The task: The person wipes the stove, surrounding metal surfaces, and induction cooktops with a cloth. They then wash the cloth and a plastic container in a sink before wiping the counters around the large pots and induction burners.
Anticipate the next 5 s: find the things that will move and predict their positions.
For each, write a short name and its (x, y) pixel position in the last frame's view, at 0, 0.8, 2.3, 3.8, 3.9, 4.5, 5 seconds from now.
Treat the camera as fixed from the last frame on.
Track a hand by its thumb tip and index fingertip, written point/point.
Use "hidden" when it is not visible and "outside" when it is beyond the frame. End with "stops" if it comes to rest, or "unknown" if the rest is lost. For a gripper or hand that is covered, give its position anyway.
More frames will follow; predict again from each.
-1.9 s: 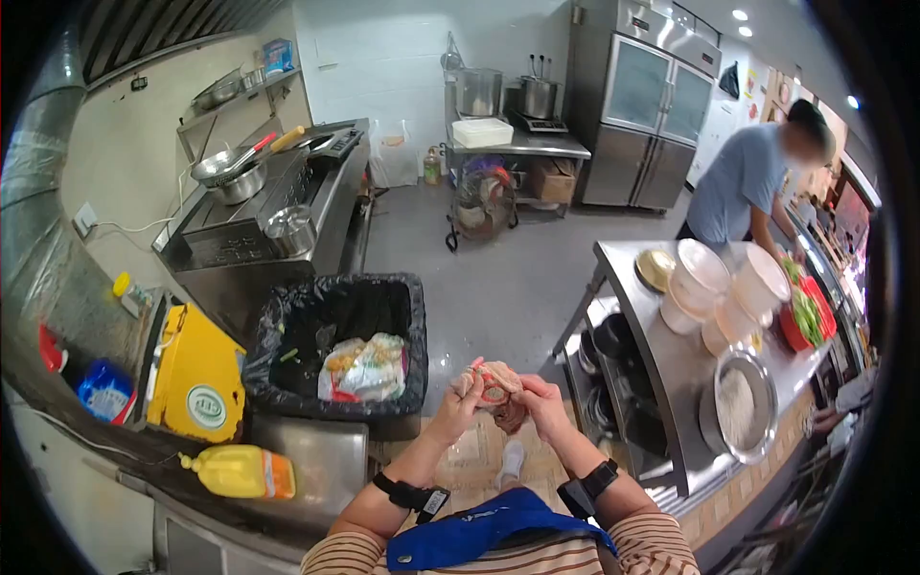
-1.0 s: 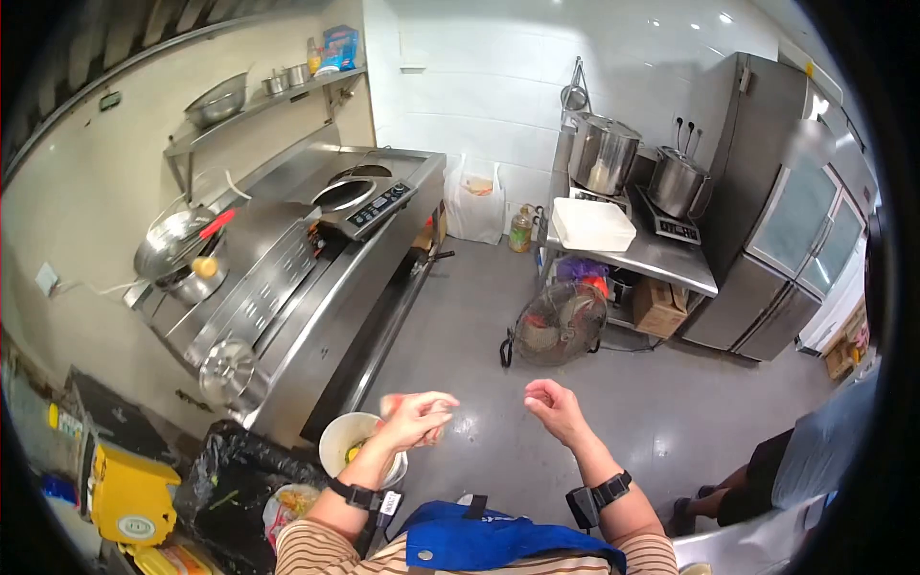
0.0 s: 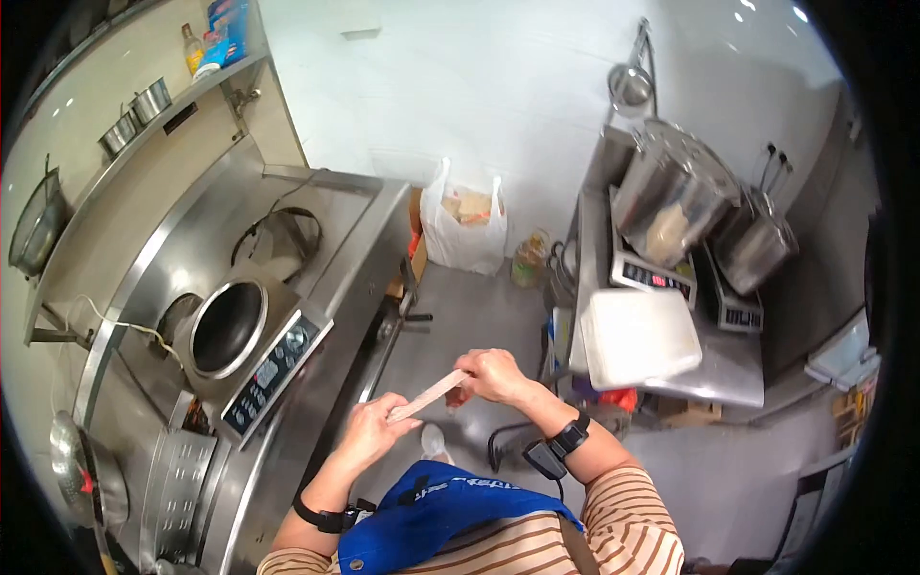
beige cloth with red print: (431, 395) (364, 176) (339, 146) (356, 196) (361, 211) (207, 196) (205, 250)
left hand: (417, 427)/(405, 408) (326, 180)/(318, 172) (380, 321)/(378, 325) (399, 349)/(401, 351) (394, 342)/(397, 345) (325, 305)/(328, 320) (322, 309)/(324, 323)
right hand: (465, 380)/(461, 377) (372, 153)/(368, 136) (330, 135)/(331, 140) (374, 188)/(372, 192) (379, 190)/(377, 192) (201, 193)/(199, 196) (210, 246)/(201, 248)

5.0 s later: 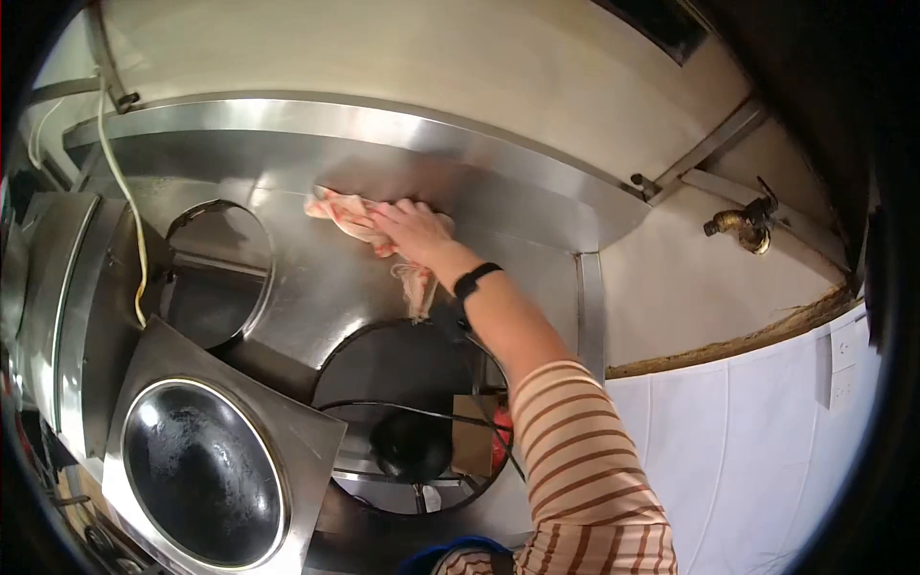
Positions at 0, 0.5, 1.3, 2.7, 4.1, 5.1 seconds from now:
beige cloth with red print: (377, 230) (566, 353) (596, 280) (592, 259) (392, 522) (172, 397)
left hand: (325, 565)/(314, 555) (330, 564)/(318, 549) (322, 568)/(311, 551) outside/(308, 574) outside outside
right hand: (390, 237)/(377, 219) (560, 407)/(569, 385) (592, 310)/(607, 281) (585, 241)/(595, 239) (438, 513)/(406, 483) (180, 396)/(173, 379)

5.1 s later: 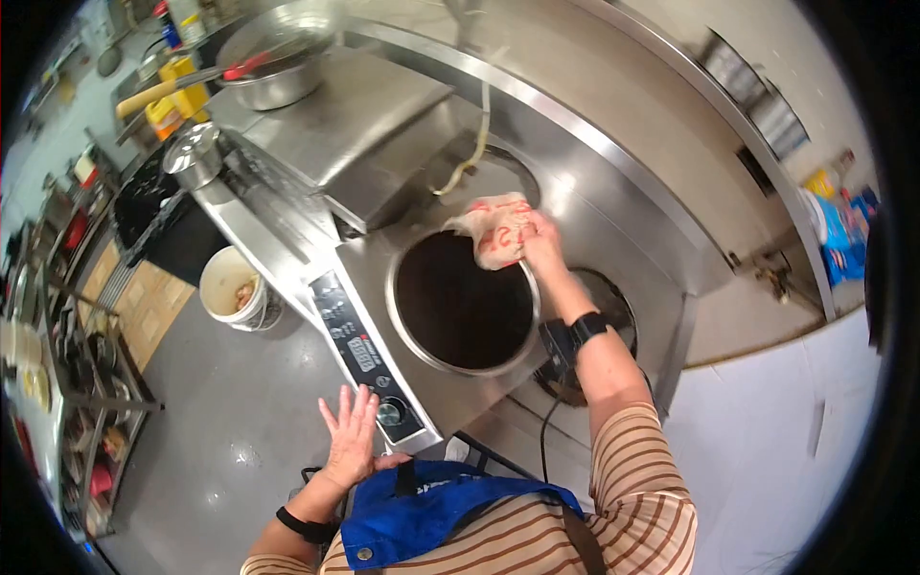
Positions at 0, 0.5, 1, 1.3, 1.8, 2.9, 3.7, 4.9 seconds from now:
beige cloth with red print: (497, 227) (384, 247) (310, 381) (479, 256) (456, 348) (520, 349) (510, 405) (623, 322)
steel induction wok cooktop: (443, 313) (443, 313) (443, 313) (443, 313) (443, 313) (443, 313) (446, 311) (531, 289)
left hand: (404, 463)/(371, 397) (405, 455)/(370, 395) (411, 463)/(376, 398) (411, 464)/(377, 395) (409, 463)/(378, 393) (407, 457)/(381, 396) (341, 257)/(339, 257) (432, 281)/(435, 281)
right hand: (513, 228)/(509, 218) (352, 276)/(356, 261) (328, 365)/(305, 348) (502, 273)/(495, 259) (472, 303)/(465, 293) (541, 361)/(546, 347) (520, 388)/(517, 381) (605, 327)/(607, 325)

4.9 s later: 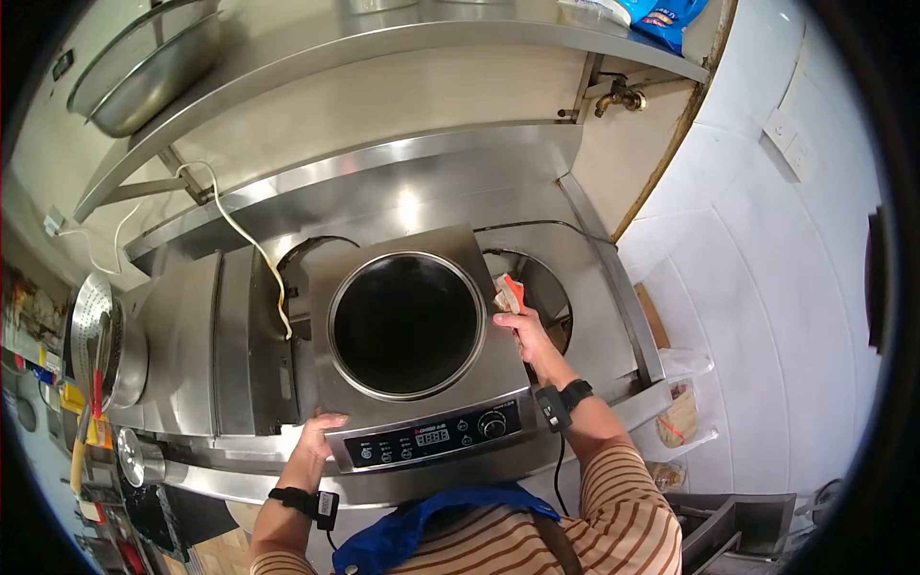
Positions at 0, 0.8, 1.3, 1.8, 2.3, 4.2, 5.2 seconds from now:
beige cloth with red print: (509, 296) (602, 362) (591, 396) (472, 433) (294, 461) (478, 494) (381, 515)
steel induction wok cooktop: (414, 345) (420, 326) stops
left hand: (338, 422)/(343, 416) (318, 425)/(319, 413) (326, 495)/(319, 480) (316, 509)/(307, 496) (284, 553)/(276, 544) (209, 521)/(209, 512) (229, 533)/(228, 524)
right hand: (497, 318)/(498, 312) (608, 382)/(610, 366) (587, 400)/(587, 390) (469, 452)/(476, 451) (288, 473)/(290, 467) (476, 513)/(486, 508) (353, 508)/(358, 501)

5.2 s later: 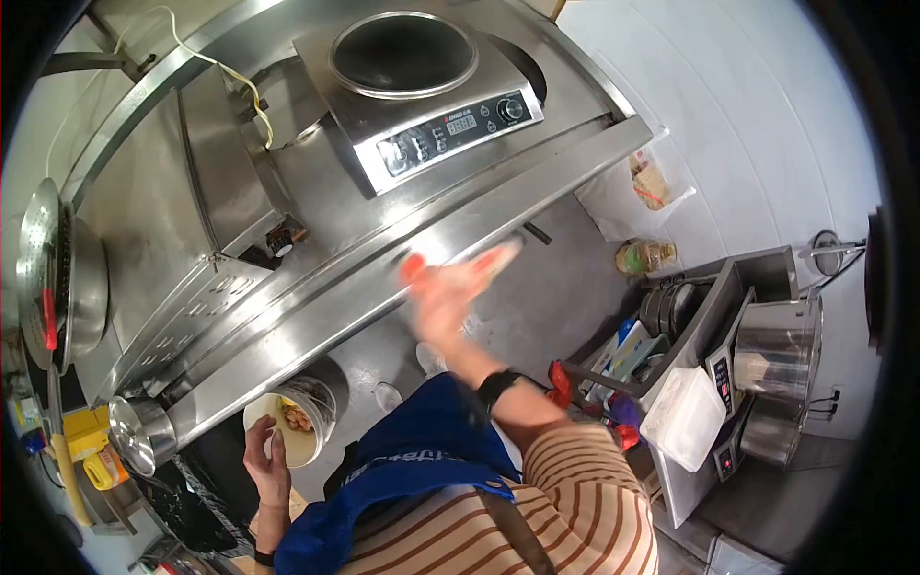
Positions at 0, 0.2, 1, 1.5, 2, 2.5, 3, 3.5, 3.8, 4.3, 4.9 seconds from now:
beige cloth with red print: (453, 273) (349, 350) (196, 363) (188, 358) (219, 341) (255, 321) (136, 415) (126, 432) (158, 430) (203, 413) (123, 434)
small steel pot with lid: (141, 433) (141, 433) (141, 433) (144, 432) (175, 533) (165, 518) (201, 560) (198, 553) (200, 556) (205, 557) (226, 567)
left hand: (276, 434)/(269, 421) (278, 431)/(268, 416) (163, 491)/(165, 482) (150, 474)/(152, 467) (195, 559)/(194, 552) (184, 548)/(186, 543) outside outside/(221, 574) outside outside outside
right hand: (416, 281)/(419, 269) (370, 327)/(366, 312) (204, 358)/(190, 350) (194, 365)/(206, 359) (143, 410)/(142, 405) (243, 331)/(257, 312) (143, 418)/(146, 415) (136, 440)/(131, 445) (160, 425)/(153, 430) (225, 436)/(219, 434) (130, 440)/(127, 441)

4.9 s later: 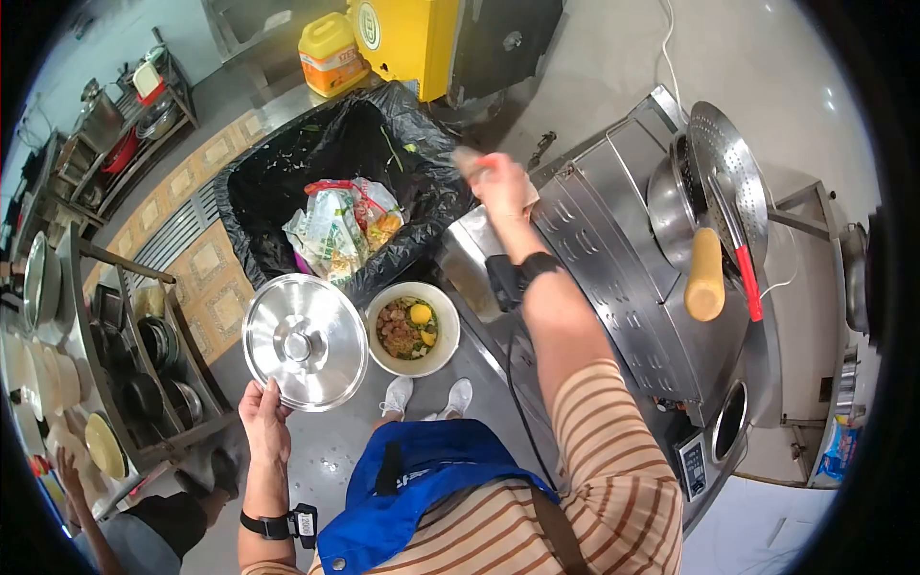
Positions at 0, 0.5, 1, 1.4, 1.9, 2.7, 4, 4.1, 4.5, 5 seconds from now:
beige cloth with red print: (489, 172) (546, 294) (632, 383) (671, 432) (642, 425) (611, 542) (614, 511) (608, 498) (661, 550) (632, 518)
small steel pot with lid: (305, 344) (373, 285) (514, 233) (525, 233) (530, 240) (530, 240) hidden hidden hidden hidden
left hand: (272, 378)/(278, 381) (327, 317)/(333, 322) (470, 231)/(468, 231) (481, 223)/(475, 231) (482, 249)/(467, 244) (645, 470)/(652, 464) (647, 520)/(656, 516) (649, 524)/(656, 518) (646, 523)/(658, 518) (648, 514)/(660, 517)
right hand: (480, 181)/(476, 172) (547, 310)/(543, 296) (651, 386)/(656, 378) (697, 450)/(702, 440) (630, 436)/(643, 430) (594, 555)/(590, 550) (617, 508)/(612, 500) (613, 500)/(609, 496) (655, 547)/(653, 544) (636, 514)/(633, 514)

